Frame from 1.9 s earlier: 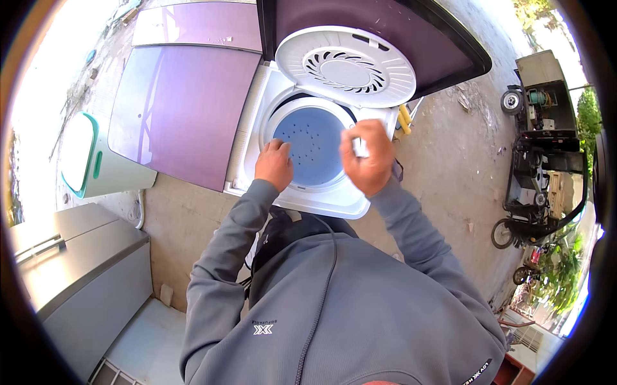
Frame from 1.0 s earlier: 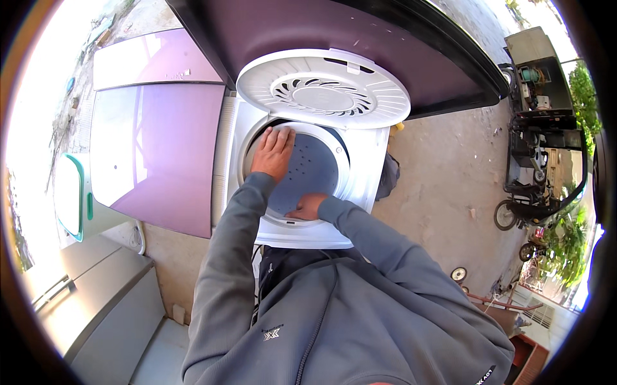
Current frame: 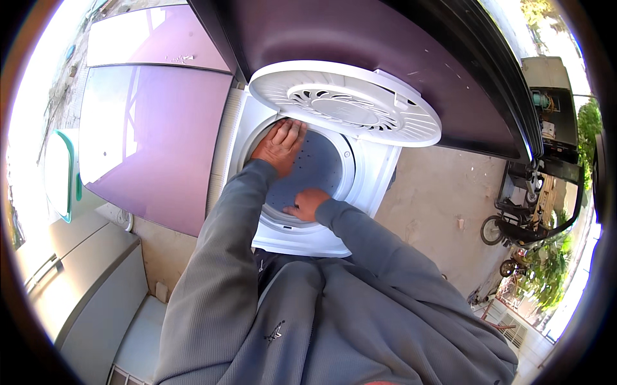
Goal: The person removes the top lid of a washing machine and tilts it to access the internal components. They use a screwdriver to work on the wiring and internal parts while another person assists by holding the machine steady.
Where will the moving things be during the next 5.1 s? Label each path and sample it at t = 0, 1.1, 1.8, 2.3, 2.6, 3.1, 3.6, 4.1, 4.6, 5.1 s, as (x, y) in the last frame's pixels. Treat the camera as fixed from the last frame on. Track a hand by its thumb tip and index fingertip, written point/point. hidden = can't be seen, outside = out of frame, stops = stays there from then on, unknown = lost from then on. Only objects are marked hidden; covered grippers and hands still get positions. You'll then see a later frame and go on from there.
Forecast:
white twin-tub washing machine: (228, 149) (228, 149) (228, 149) (228, 149) (228, 149) (228, 149) (228, 149) (228, 149) (228, 149) (216, 160)
blue perforated spin basket: (307, 171) (302, 164) (299, 161) (302, 158) (302, 157) (306, 163) (301, 164) (303, 158) (297, 168) (343, 217)
left hand: (290, 149)/(304, 126) (287, 206)/(278, 208) (284, 196)/(278, 196) (284, 206)/(278, 208) (292, 191)/(286, 193) (291, 193)/(284, 195) (295, 196)/(289, 194) (284, 192)/(277, 192) (280, 196)/(269, 197) (325, 211)/(307, 191)
right hand: (287, 211)/(303, 210) (300, 201)/(311, 207) (294, 198)/(301, 202) (295, 199)/(304, 202) (300, 194)/(308, 196) (301, 196)/(309, 199) (298, 202)/(305, 205) (293, 191)/(299, 193) (338, 222)/(340, 220) (412, 82)/(414, 70)

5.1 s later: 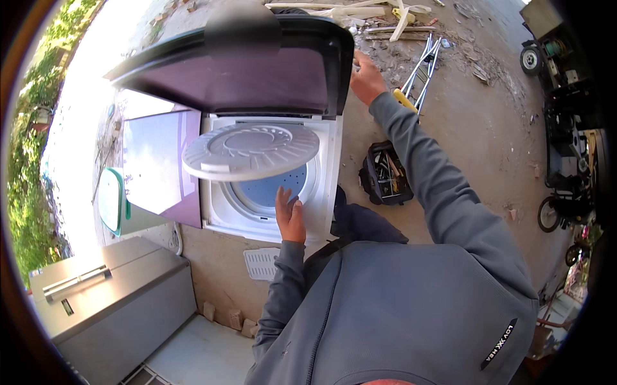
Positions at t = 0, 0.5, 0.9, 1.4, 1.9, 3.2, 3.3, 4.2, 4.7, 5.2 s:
white twin-tub washing machine: (212, 173) (211, 182) (208, 176) (202, 163) (200, 177) (251, 156) (251, 154) (256, 163) stops
purple lid with black rim: (241, 75) (241, 75) (241, 75) (231, 193) (231, 286) hidden hidden hidden hidden hidden
left hand: (296, 202)/(281, 188) (286, 232)/(265, 227) (312, 211)/(300, 198) (254, 257)/(241, 243) (252, 349)/(245, 343) (222, 287)/(240, 304) (217, 294)/(240, 318) (217, 324)/(232, 336) (214, 333)/(230, 347) (221, 322)/(234, 335)
right hand: (339, 64)/(345, 54) (334, 55)/(330, 55) (316, 69)/(315, 65) (307, 115)/(307, 98) (309, 192)/(287, 167) (325, 126)/(327, 124) (323, 126)/(327, 123) (324, 132)/(326, 130) stops

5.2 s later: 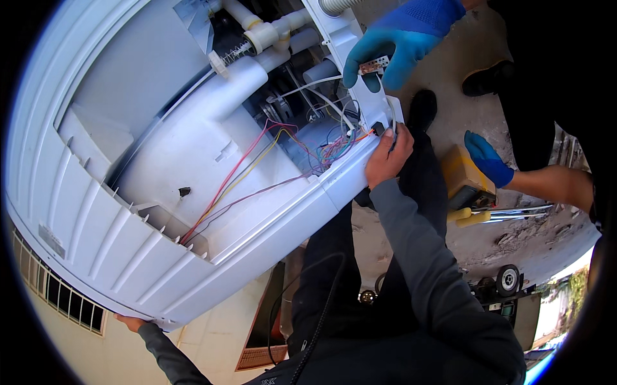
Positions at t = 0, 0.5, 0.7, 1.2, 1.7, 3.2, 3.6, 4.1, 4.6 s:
white twin-tub washing machine: (164, 159) (164, 162) (164, 163) (173, 162) (171, 166) stops
left hand: (116, 305)/(122, 299) (117, 318)/(123, 305) (117, 318)/(123, 306) (116, 313)/(123, 303) stops

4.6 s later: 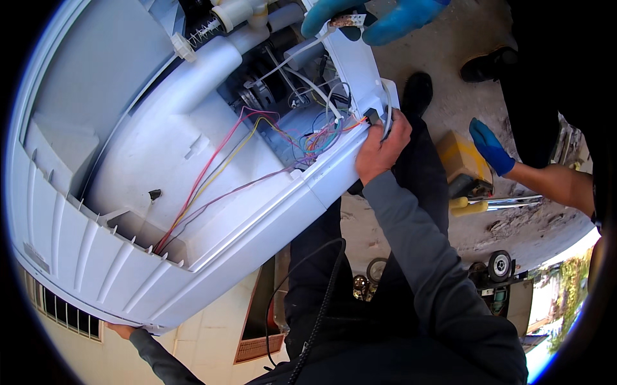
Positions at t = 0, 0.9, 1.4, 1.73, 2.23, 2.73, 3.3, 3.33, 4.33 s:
white twin-tub washing machine: (149, 164) hidden hidden (164, 165) (163, 169) (167, 173) (164, 168) (163, 169) (162, 148)
right hand: (375, 124)/(392, 109) (264, 99)/(257, 93) (261, 108)/(261, 99) (265, 115)/(262, 104) (258, 111)/(256, 100) (269, 113)/(258, 103) (278, 108)/(277, 94) (274, 104)/(275, 89) (302, 127)/(298, 115)

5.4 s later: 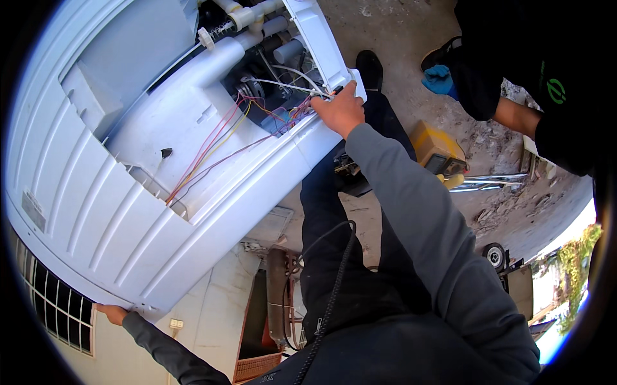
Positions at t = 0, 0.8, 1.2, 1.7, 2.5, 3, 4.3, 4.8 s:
white twin-tub washing machine: (154, 130) (145, 134) (149, 131) (152, 120) (158, 110) (165, 112) (157, 118) (162, 102)
left hand: (93, 300)/(100, 292) (96, 301)/(103, 295) (96, 297)/(102, 290) (92, 285)/(101, 276) (87, 265)/(99, 258) (95, 248)/(105, 242) (131, 218)/(122, 214) (257, 142)/(257, 148)
right hand: (314, 102)/(359, 86) (323, 97)/(363, 87) (326, 94)/(362, 82) (331, 100)/(361, 84) (340, 108)/(377, 94) (353, 114)/(394, 102) (356, 116)/(403, 101) (337, 124)/(392, 104)

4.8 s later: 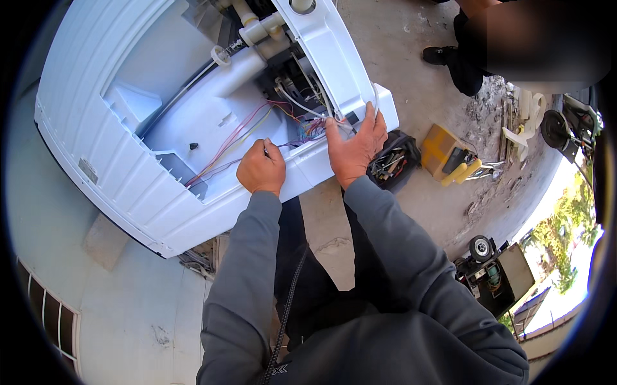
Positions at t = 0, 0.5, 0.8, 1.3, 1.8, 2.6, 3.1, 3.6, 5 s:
white twin-tub washing machine: (188, 106) (189, 107) (185, 110) (187, 111) (189, 119) (193, 114) (205, 122) (209, 113) (207, 114)
left hand: (268, 141)/(268, 148) (268, 145)/(266, 152) (270, 145)/(269, 152) (271, 143)/(270, 152) (271, 139)/(270, 149) (278, 90)/(287, 84) (278, 81)/(288, 75) (273, 78)/(284, 72) (279, 77)/(290, 71)
right hand: (334, 123)/(374, 105) (396, 91)/(388, 101) (398, 92)/(392, 98) (399, 89)/(395, 95) (401, 86)/(396, 90) (401, 91)/(395, 96) (407, 93)/(399, 96) stops

